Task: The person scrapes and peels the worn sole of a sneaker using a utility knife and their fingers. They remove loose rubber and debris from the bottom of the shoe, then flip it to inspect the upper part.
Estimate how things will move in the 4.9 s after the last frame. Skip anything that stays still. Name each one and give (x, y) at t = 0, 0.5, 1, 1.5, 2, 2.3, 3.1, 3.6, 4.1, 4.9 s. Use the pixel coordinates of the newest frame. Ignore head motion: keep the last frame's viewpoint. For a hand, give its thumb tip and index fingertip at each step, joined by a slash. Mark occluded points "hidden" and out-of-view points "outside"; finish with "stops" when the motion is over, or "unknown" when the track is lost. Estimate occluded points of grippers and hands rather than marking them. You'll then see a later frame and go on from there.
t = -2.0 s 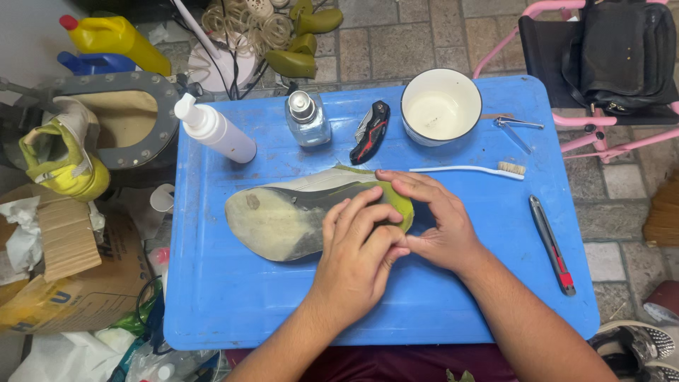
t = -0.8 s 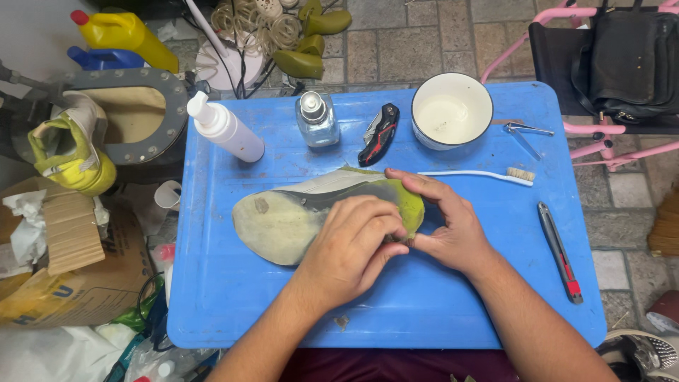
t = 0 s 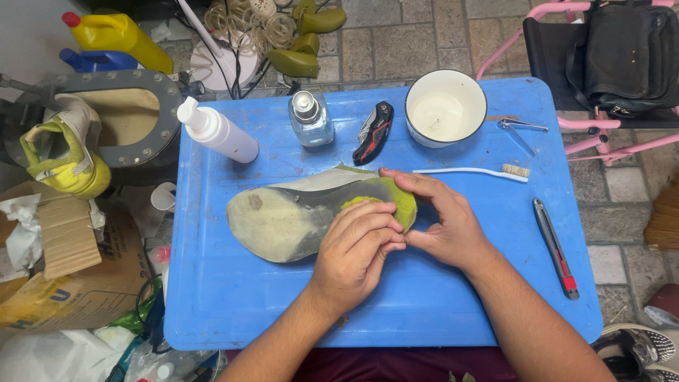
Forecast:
left hand: (404, 242)/(397, 235) (397, 250)/(391, 242) (395, 253)/(396, 221) (390, 239)/(389, 231) (389, 237)/(384, 234) (387, 231)/(384, 228) (389, 233)/(384, 229) (381, 263)/(363, 253) (404, 249)/(381, 261) (391, 255)/(375, 272)
right hand: (388, 236)/(397, 179) (389, 236)/(398, 179) (388, 236)/(393, 182) (385, 235)/(385, 186) (383, 239)/(385, 188) (394, 243)/(397, 227) (422, 222)/(423, 222) (403, 223)/(393, 186) (415, 223)/(391, 190) (393, 234)/(382, 190)

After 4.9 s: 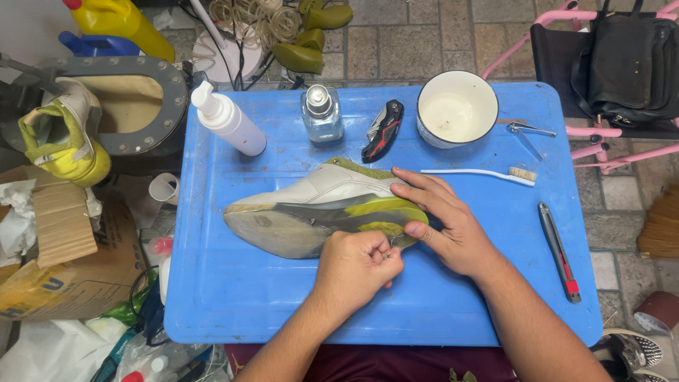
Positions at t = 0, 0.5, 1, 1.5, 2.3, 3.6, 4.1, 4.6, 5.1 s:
worn grey and yellow-green sneaker: (326, 210) (327, 209) (328, 209) (316, 210) (319, 207) (317, 209) (316, 211) (316, 213) (322, 238)
left hand: (400, 251)/(383, 267) (402, 250)/(385, 267) (408, 240)/(393, 229) (379, 248)/(371, 251) (378, 241)/(367, 236) (380, 238)/(366, 236) (376, 253)/(358, 243) (390, 249)/(369, 270) (410, 271)/(391, 288)
right hand: (404, 230)/(394, 186) (403, 224)/(394, 184) (405, 215)/(398, 179) (392, 219)/(389, 190) (393, 215)/(390, 190) (391, 215)/(387, 189) (390, 217)/(387, 189) (392, 219)/(385, 189) (409, 222)/(386, 204)

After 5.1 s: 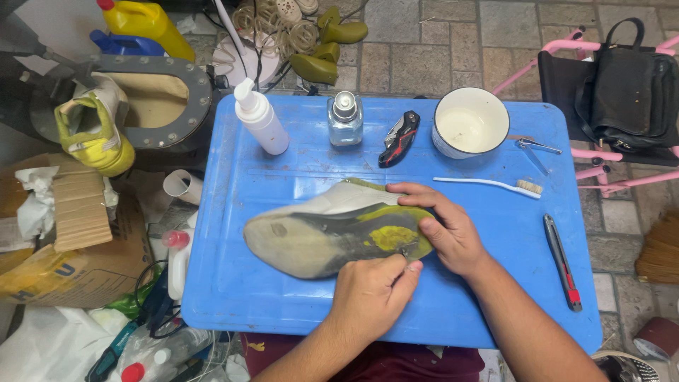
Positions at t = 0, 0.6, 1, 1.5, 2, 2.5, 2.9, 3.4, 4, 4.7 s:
left hand: (421, 267)/(401, 283) (424, 259)/(428, 240) (407, 223)/(399, 213) (407, 232)/(404, 223) (408, 238)/(404, 233) (398, 238)/(396, 235) (404, 235)/(397, 232) (414, 237)/(412, 233) (418, 233)/(408, 224) (407, 242)/(405, 237)
right hand: (422, 219)/(400, 201) (423, 185)/(393, 191) (425, 226)/(421, 201) (407, 225)/(413, 206) (410, 226)/(415, 210) (410, 228)/(413, 213) (407, 246)/(408, 227) (415, 237)/(418, 230) (420, 235)/(419, 235) (432, 239)/(428, 220)

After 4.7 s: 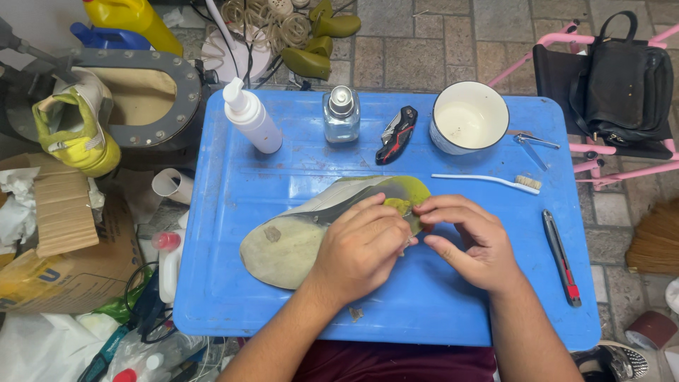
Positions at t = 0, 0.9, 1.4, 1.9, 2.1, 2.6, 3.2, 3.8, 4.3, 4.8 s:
worn grey and yellow-green sneaker: (323, 228) (325, 228) (327, 228) (330, 230) (331, 226) (334, 227) (358, 262) (364, 262) (343, 242) (336, 233)
grey and red utility knife: (561, 258) (561, 258) (561, 258) (561, 258) (561, 258) (561, 258) (561, 258) (561, 258) (561, 258) (554, 244)
left hand: (405, 243)/(403, 238) (403, 242)/(382, 241) (395, 245)/(412, 232) (402, 249)/(417, 234) (397, 242)/(411, 233) (400, 237)/(414, 232) (409, 222)/(406, 220) (374, 229)/(372, 234) (392, 286)/(355, 207) (376, 269)/(376, 206)
right hand: (429, 240)/(425, 220) (422, 251)/(422, 250) (434, 238)/(430, 234) (423, 223)/(416, 191) (423, 218)/(419, 169) (425, 208)/(409, 167) (410, 179)/(378, 166) (420, 186)/(387, 169) (424, 205)/(406, 178) (538, 239)/(568, 225)

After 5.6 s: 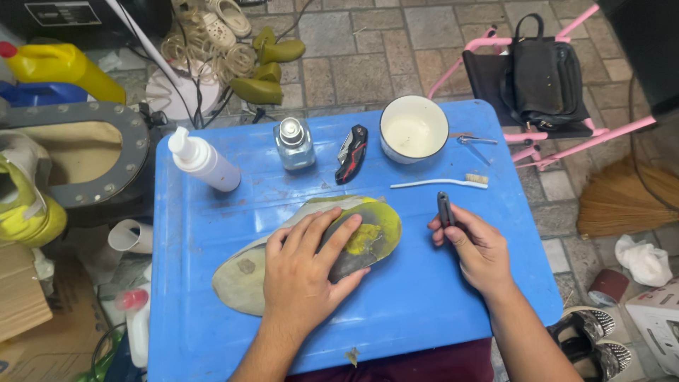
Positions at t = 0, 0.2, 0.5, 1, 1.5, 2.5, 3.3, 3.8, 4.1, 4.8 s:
grey and red utility knife: (450, 225) (442, 224) (447, 246) (441, 226) (433, 226) (437, 228) (427, 228) (439, 229) (434, 236) (428, 242)
right hand: (449, 229)/(444, 203) (444, 231)/(435, 210) (447, 241)/(447, 226) (406, 252)/(396, 228) (417, 253)/(380, 231) (413, 253)/(385, 227) (409, 244)/(381, 223) (414, 246)/(392, 222) (402, 253)/(387, 231) (403, 260)/(375, 232)

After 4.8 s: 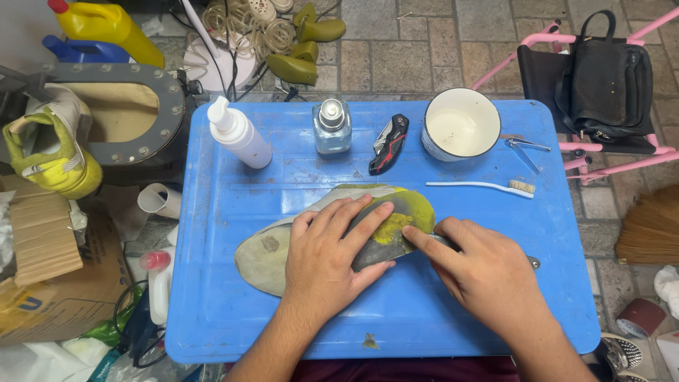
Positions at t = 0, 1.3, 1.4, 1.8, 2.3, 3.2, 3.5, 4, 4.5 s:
grey and red utility knife: (469, 248) (464, 252) (463, 251) (471, 256) (466, 254) (471, 253) (465, 250) (487, 233) (489, 237)
left hand: (393, 269)/(388, 204) (393, 269)/(390, 205) (392, 269)/(389, 205) (392, 270)/(389, 206) (391, 270)/(388, 206) (390, 272)/(387, 207) (390, 271)/(387, 206) (384, 272)/(382, 215) (377, 279)/(380, 238)
right hand: (431, 262)/(406, 230) (431, 261)/(409, 229) (431, 258)/(411, 229) (428, 259)/(417, 229) (430, 262)/(411, 231) (433, 263)/(414, 227) (437, 264)/(408, 231) (463, 228)/(468, 210) (469, 244)/(467, 217)

